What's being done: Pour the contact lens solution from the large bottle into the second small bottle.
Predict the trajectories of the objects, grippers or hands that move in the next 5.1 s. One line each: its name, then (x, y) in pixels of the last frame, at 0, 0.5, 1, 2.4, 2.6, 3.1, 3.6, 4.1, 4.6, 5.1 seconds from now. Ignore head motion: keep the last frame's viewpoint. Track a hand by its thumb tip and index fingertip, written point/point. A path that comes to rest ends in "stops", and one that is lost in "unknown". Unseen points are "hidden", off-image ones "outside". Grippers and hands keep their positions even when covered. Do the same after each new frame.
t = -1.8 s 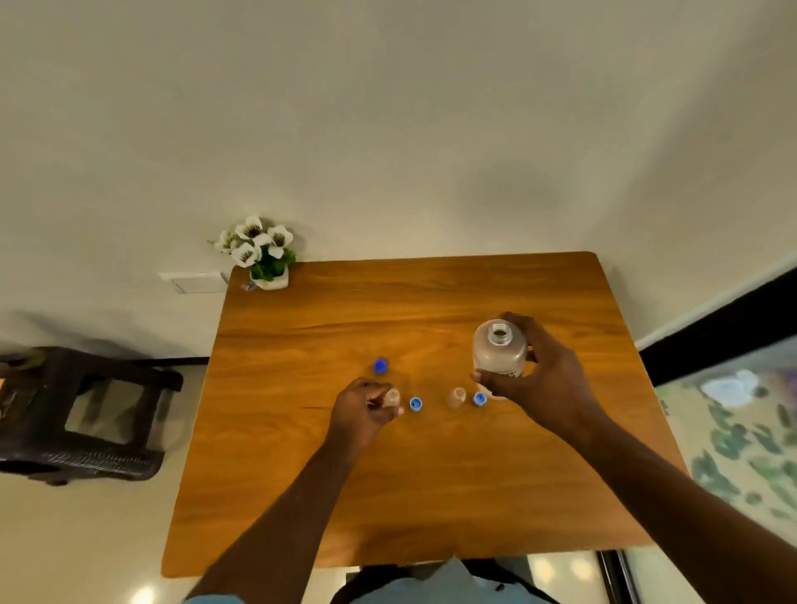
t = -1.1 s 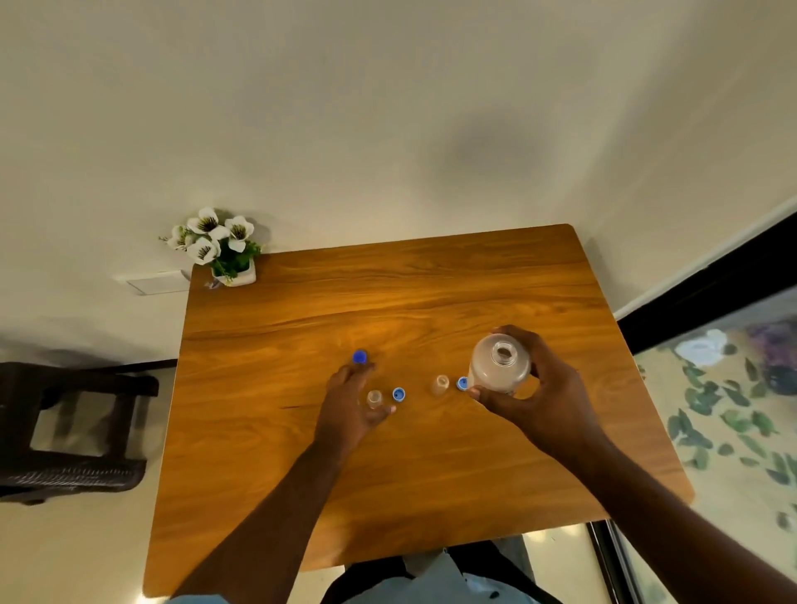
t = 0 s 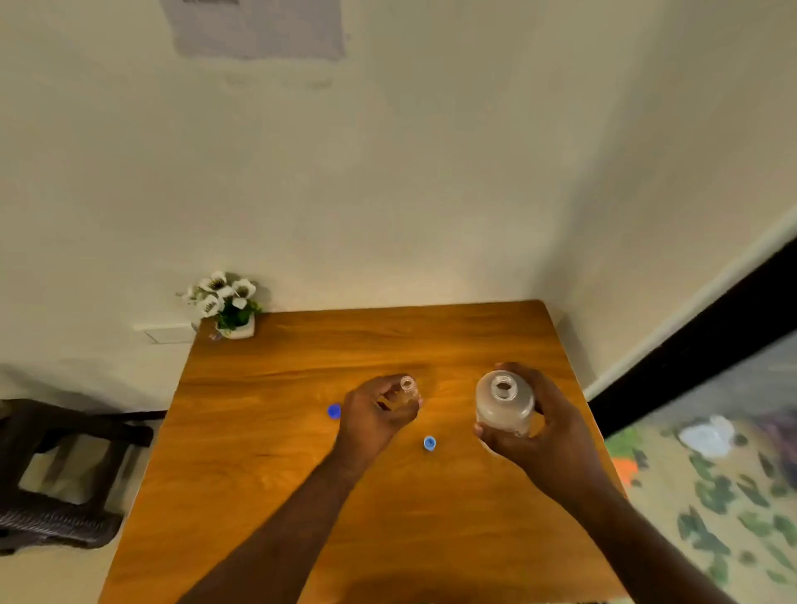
large clear solution bottle: (504, 403) (442, 261) (390, 213) (389, 184) (388, 183) (387, 182) (384, 177) (380, 167) (379, 159) (375, 152)
small clear travel bottle: (403, 391) (364, 297) (317, 267) (319, 258) (318, 259) (316, 260) (313, 257) (309, 248) (309, 241) (305, 238)
left hand: (417, 402)/(408, 380) (385, 314)/(379, 278) (343, 279)/(334, 256) (337, 266)/(333, 239) (338, 265)/(334, 238) (335, 265)/(333, 238) (334, 262)/(331, 237) (328, 255)/(327, 230) (327, 249)/(326, 222) (325, 244)/(323, 221)
right hand: (476, 435)/(500, 372) (410, 317)/(422, 222) (367, 281)/(360, 165) (395, 236)/(350, 130) (395, 237)/(347, 124) (400, 232)/(344, 123) (399, 225)/(339, 122) (394, 208)/(335, 112) (394, 207)/(331, 97) (393, 189)/(326, 91)

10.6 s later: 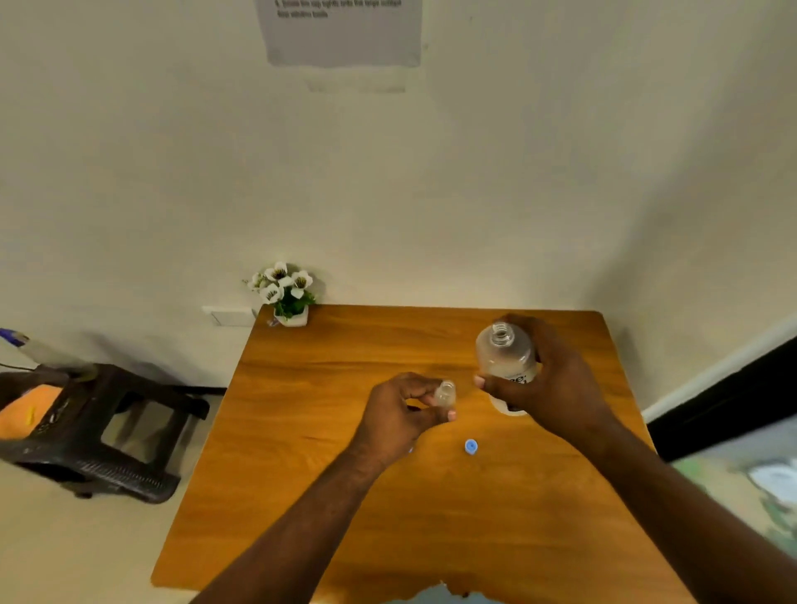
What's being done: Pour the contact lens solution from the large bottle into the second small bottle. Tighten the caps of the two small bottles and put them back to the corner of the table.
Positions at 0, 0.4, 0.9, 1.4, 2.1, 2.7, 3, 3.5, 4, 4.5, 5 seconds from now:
large clear solution bottle: (507, 364) (511, 397) (497, 393) (434, 358) (427, 354) stops
small clear travel bottle: (445, 396) (446, 437) (447, 446) (447, 443) (447, 443) (451, 445) (461, 436) (465, 319) (470, 133) (474, 26) (463, 8)
small light blue cap: (471, 446) (471, 446) (471, 446) (471, 446) (471, 446) (472, 446) (496, 442) (524, 333) (531, 55) outside outside
left hand: (454, 413)/(446, 390) (456, 447)/(449, 428) (458, 456)/(447, 429) (451, 463)/(427, 420) (459, 466)/(435, 429) (460, 453)/(450, 433) (468, 444)/(463, 424) (477, 329)/(467, 304) (482, 148)/(474, 124) (488, 30)/(482, 4) (476, 10)/outside
right hand: (478, 387)/(500, 322) (491, 419)/(506, 371) (482, 415)/(496, 369) (422, 376)/(436, 340) (454, 403)/(467, 383) (473, 451)/(472, 435) (491, 449)/(494, 430) (517, 346)/(527, 318) (534, 70)/(519, 37) outside outside

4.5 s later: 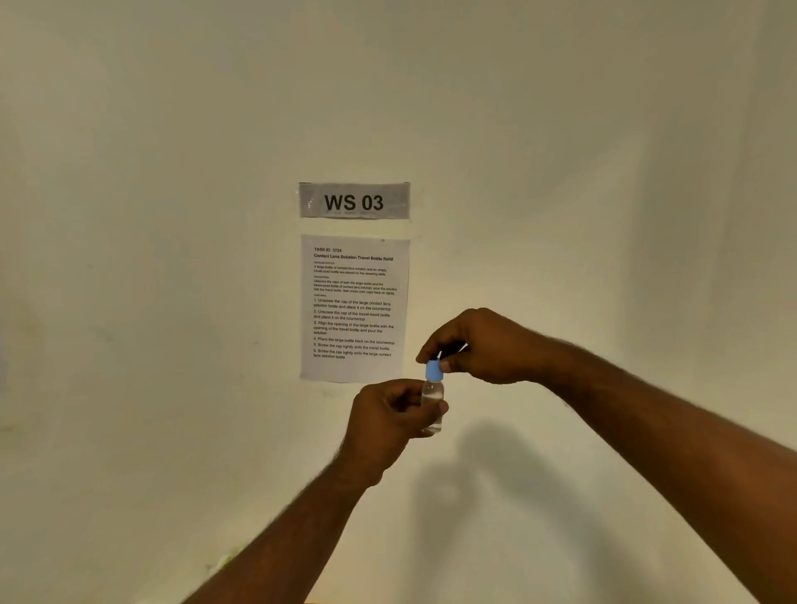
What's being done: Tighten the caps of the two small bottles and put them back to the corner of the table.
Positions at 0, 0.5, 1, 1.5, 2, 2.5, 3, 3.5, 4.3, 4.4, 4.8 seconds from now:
small clear travel bottle: (432, 405) (426, 399) (430, 396) (432, 415) (444, 471) (535, 588) outside outside stops
small light blue cap: (433, 371) (428, 364) (431, 361) (431, 381) (446, 437) (538, 560) (536, 603) outside stops
left hand: (440, 406)/(436, 392) (432, 400)/(429, 386) (437, 396)/(433, 384) (439, 413)/(436, 404) (446, 471)/(452, 454) outside/(482, 558) outside/(484, 591) outside/(478, 593) outside/(419, 586) outside outside
right hand: (441, 364)/(419, 356) (429, 337)/(413, 327) (416, 331)/(422, 336) (436, 372)/(418, 369) (434, 452)/(442, 444) (527, 567)/(536, 556) outside outside outside/(499, 588) outside outside

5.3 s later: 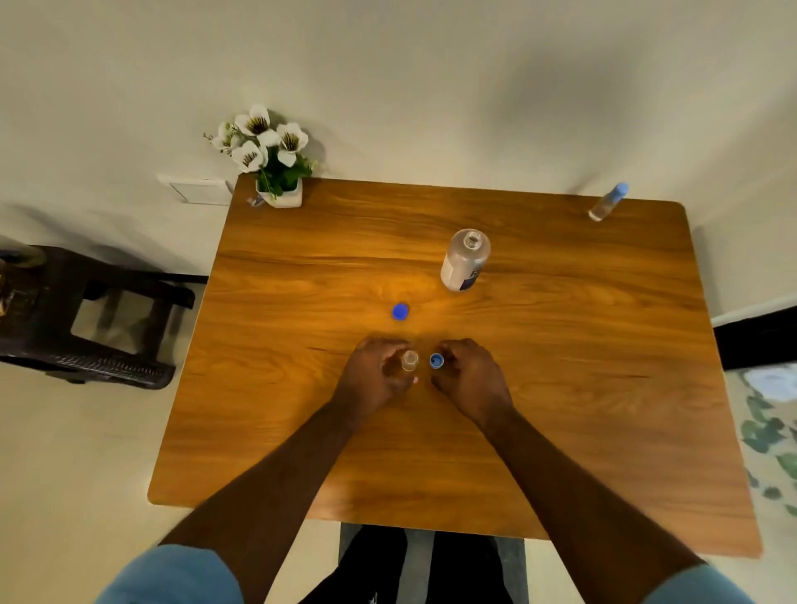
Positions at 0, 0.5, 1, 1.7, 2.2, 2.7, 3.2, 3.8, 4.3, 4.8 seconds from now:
small clear travel bottle: (410, 361) (404, 330) (469, 77) hidden hidden hidden hidden outside (645, 167) (574, 200)
small light blue cap: (437, 360) (450, 342) outside hidden hidden hidden hidden outside (670, 138) (580, 185)
left hand: (417, 379)/(410, 341) (413, 345)/(406, 315) (484, 109)/(482, 48) unknown
right hand: (433, 375)/(439, 349) (445, 353)/(448, 335) (601, 45)/outside unknown

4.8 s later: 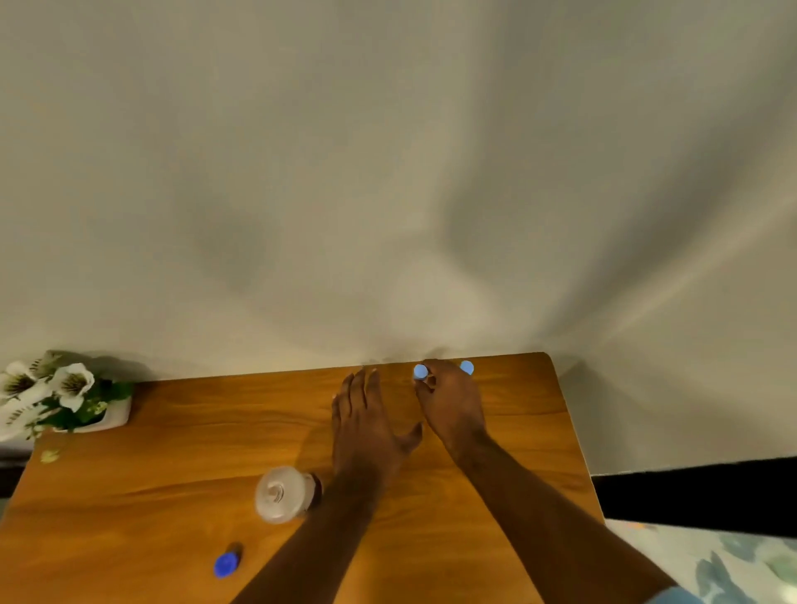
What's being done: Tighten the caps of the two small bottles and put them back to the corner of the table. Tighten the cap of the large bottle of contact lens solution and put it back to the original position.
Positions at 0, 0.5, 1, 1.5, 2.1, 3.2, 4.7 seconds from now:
large clear solution bottle: (286, 494) (286, 494) (286, 494) (286, 494) (288, 487) (82, 593) hidden
left hand: (424, 416)/(371, 365) (427, 419)/(373, 369) (375, 463)/(328, 377) (232, 587)/(190, 501) (316, 513)/(285, 466) outside/(77, 575) unknown
right hand: (414, 373)/(420, 366) (412, 380)/(430, 349) (371, 398)/(400, 356) (308, 545)/(324, 485) (352, 548)/(363, 495) (208, 577)/(217, 549) unknown

